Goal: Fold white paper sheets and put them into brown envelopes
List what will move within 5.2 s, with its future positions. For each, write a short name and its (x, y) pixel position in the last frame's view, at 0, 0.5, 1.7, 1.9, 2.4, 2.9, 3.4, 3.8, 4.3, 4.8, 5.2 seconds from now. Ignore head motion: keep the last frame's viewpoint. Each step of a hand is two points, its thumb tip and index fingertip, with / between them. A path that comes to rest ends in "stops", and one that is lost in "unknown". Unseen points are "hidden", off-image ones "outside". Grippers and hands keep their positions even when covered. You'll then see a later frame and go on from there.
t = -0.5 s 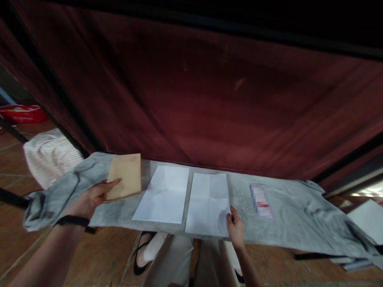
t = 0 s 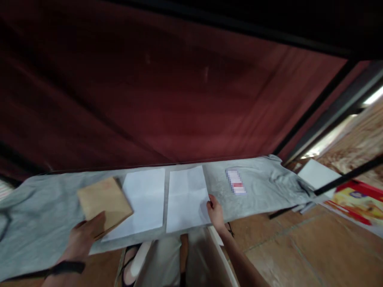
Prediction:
white paper sheet: (187, 198) (188, 195) (189, 197) (200, 186) (196, 187) (191, 192) (191, 198) (192, 198) (192, 200) (189, 199) (188, 198)
right hand: (209, 204)/(206, 196) (210, 200)/(206, 194) (210, 201)/(205, 193) (212, 192)/(207, 183) (204, 199)/(198, 191) (208, 201)/(203, 194) (198, 201)/(194, 193) (212, 201)/(210, 191) (211, 205)/(208, 195) (206, 200)/(204, 191) (199, 203)/(197, 193)

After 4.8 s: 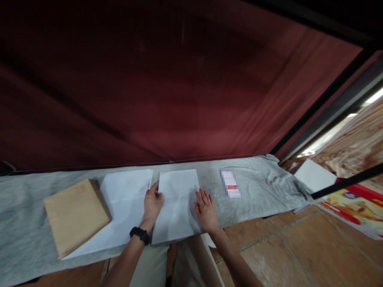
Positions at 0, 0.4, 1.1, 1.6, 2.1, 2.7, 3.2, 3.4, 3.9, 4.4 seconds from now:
white paper sheet: (178, 203) (176, 203) (177, 200) (178, 201) (178, 201) (178, 191) (177, 186) stops
left hand: (160, 194)/(158, 184) (168, 193)/(170, 184) (178, 206)/(176, 193) (169, 235)/(180, 219) (159, 232)/(168, 222) (161, 202)/(159, 207) (160, 191)/(160, 196) (160, 189)/(159, 192) (161, 184)/(158, 187) (161, 182)/(159, 184)
right hand: (197, 205)/(195, 194) (189, 208)/(187, 197) (189, 208)/(188, 197) (201, 216)/(192, 208) (202, 218)/(196, 215) (200, 197)/(197, 200) (197, 188)/(197, 189) (197, 186)/(197, 188) (196, 181)/(197, 183) (196, 179)/(196, 181)

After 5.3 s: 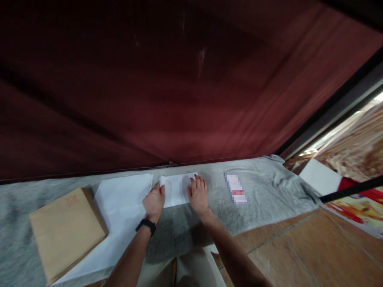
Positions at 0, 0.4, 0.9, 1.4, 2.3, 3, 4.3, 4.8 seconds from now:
left hand: (163, 187)/(159, 190) (162, 187)/(158, 188) (180, 192)/(179, 183) (177, 193)/(177, 184) (176, 190)/(172, 181) (175, 198)/(174, 187) (182, 206)/(183, 194) (184, 205)/(182, 194)
right hand: (190, 187)/(192, 179) (183, 192)/(186, 181) (183, 190)/(186, 180) (180, 185)/(180, 177) (187, 184)/(188, 176) (177, 184)/(177, 177) (192, 183)/(195, 174) (197, 181)/(196, 181)

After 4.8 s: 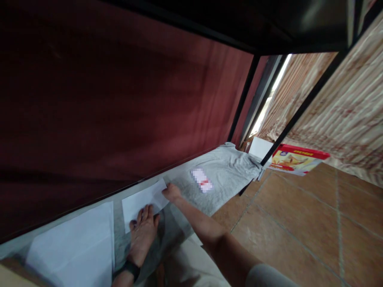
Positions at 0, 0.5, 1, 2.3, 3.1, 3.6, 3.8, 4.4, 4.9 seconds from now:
white paper sheet: (145, 203) (128, 191) (147, 217) (147, 221) stops
right hand: (164, 189)/(164, 190) (141, 185)/(135, 183) (160, 218)/(155, 212) (164, 211)/(166, 198) (175, 207)/(174, 203) (176, 208)/(174, 208) stops

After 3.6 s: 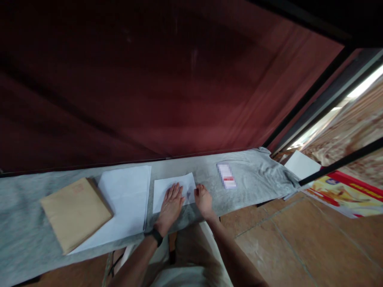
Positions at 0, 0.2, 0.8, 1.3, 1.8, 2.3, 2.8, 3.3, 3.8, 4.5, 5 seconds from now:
left hand: (182, 198)/(182, 188) (183, 194)/(181, 184) (175, 209)/(175, 197) (175, 208)/(174, 196) (175, 208)/(174, 196) (174, 203)/(173, 192) (171, 197)/(166, 188) (174, 204)/(173, 192) (178, 205)/(179, 194) (174, 191)/(172, 182) (163, 196)/(159, 188)
right hand: (197, 191)/(195, 189) (197, 190)/(195, 189) (197, 191)/(195, 190) (197, 191)/(195, 189) (195, 191)/(192, 185) (180, 193)/(180, 183) (181, 193)/(180, 183) (197, 190)/(196, 186) (201, 196)/(199, 196) (183, 191)/(183, 182) (185, 189)/(186, 179)

